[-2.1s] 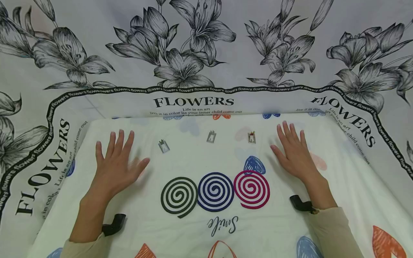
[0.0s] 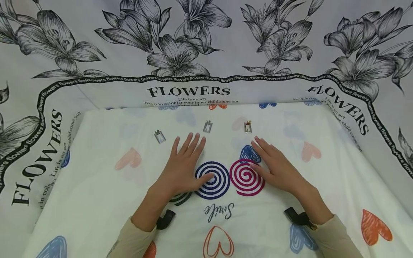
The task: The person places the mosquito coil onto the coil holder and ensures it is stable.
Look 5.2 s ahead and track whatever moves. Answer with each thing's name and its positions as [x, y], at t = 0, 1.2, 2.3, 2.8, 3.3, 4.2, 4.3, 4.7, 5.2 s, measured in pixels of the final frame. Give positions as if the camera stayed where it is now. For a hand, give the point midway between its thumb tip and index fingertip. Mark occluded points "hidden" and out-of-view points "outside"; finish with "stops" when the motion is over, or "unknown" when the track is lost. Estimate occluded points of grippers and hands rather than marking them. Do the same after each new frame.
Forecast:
pink spiral mosquito coil: [247, 177] [247, 177] [247, 177] [248, 177] [247, 174] [246, 156] [245, 154] [245, 145] [246, 129]
left hand: [204, 157] [237, 174] [237, 179] [236, 179] [235, 176] [233, 159] [234, 157] [233, 147] [236, 132]
right hand: [248, 156] [246, 169] [250, 179] [249, 178] [249, 174] [248, 159] [248, 157] [248, 146] [250, 131]

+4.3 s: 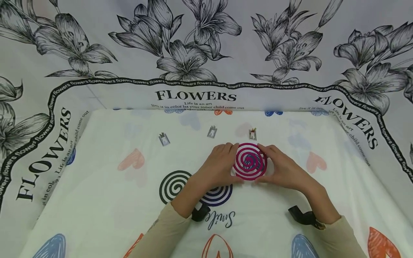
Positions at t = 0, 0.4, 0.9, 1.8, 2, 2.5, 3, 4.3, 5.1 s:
pink spiral mosquito coil: [249, 161] [249, 152] [251, 137] [253, 128] [253, 127] [255, 120] [257, 122] [256, 128] [257, 129]
left hand: [237, 164] [237, 153] [241, 139] [243, 130] [241, 127] [243, 118] [244, 119] [244, 123] [246, 123]
right hand: [252, 165] [253, 154] [255, 139] [255, 130] [256, 129] [258, 120] [260, 115] [261, 119] [260, 120]

